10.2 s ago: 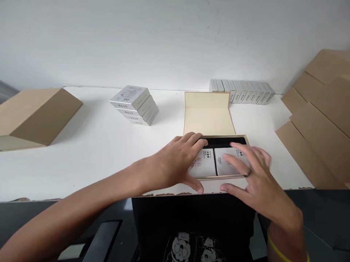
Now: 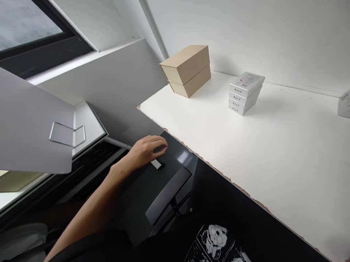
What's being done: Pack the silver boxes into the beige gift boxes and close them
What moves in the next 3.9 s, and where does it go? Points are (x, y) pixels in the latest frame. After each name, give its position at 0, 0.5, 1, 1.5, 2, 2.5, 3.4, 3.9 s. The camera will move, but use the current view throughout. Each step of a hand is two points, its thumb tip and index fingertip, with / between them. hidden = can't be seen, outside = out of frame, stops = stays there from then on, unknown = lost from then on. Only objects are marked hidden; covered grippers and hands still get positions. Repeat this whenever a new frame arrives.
small bunch of silver boxes: hidden hidden (296, 73) (296, 73) (296, 73) (289, 82) (296, 93) (294, 102)
silver box: hidden hidden (312, 102) (312, 102) (312, 102) (299, 99) (312, 99) (304, 128)
left hand: (166, 147)/(167, 147) (158, 152)/(152, 152) (256, 116)/(254, 81) (301, 121)/(303, 87) (284, 116)/(316, 85) (286, 94)/(291, 62) (290, 102)/(308, 80) (282, 127)/(282, 101)

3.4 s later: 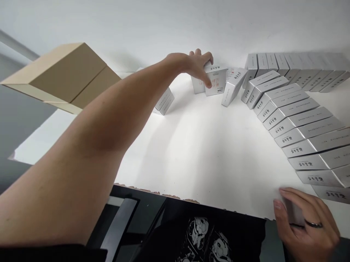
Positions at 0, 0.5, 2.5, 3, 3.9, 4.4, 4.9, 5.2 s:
small bunch of silver boxes: (201, 79) (195, 89) (194, 95) (192, 92) (193, 94) (191, 92) (192, 92) (196, 91)
silver box: (217, 81) (219, 109) (225, 104) (224, 100) (221, 102) (217, 100) (210, 98) (215, 99)
silver box: (234, 86) (234, 86) (234, 86) (234, 86) (234, 86) (235, 90) (227, 103) (227, 106)
left hand: (203, 88)/(209, 63) (206, 113)/(192, 90) (223, 127)/(209, 95) (220, 115)/(200, 91) (214, 119)/(192, 94) (209, 117)/(189, 93) (206, 115)/(185, 93) (215, 124)/(191, 93)

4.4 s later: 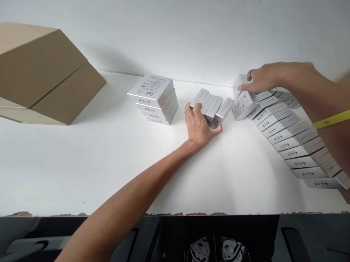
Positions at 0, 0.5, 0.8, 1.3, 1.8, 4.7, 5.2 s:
silver box: (244, 105) (240, 116) (235, 117) (230, 115) (229, 113) hidden hidden
small bunch of silver boxes: (266, 109) (266, 109) (266, 109) (266, 109) (266, 109) (226, 115) (222, 100)
left hand: (217, 126)/(201, 104) (214, 125)/(198, 104) (221, 132)/(203, 104) (220, 129)/(203, 105) (219, 127)/(203, 106) (212, 127)/(226, 93) (220, 113)/(221, 82)
right hand: (237, 86)/(253, 80) (237, 104)/(248, 106) (241, 107)/(242, 112) (228, 107)/(234, 106) (222, 127)/(224, 101) (226, 141)/(232, 105) (220, 115)/(216, 87)

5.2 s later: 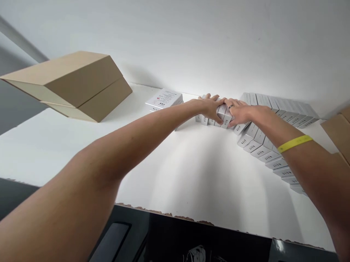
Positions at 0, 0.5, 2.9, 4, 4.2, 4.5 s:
small bunch of silver boxes: (225, 114) (228, 101) (249, 99) stops
long row of silver boxes: (271, 154) (271, 154) (274, 150) (234, 118) (233, 114) (235, 115)
left hand: (222, 126)/(226, 98) (228, 115)/(229, 90) (257, 121)/(250, 111) (214, 109)/(206, 103) (213, 106)/(209, 101) (221, 114)/(211, 103)
right hand: (222, 128)/(222, 102) (226, 113)/(227, 92) (331, 179)/outside (266, 119)/(266, 121) (259, 114)/(261, 113) (268, 116)/(268, 114)

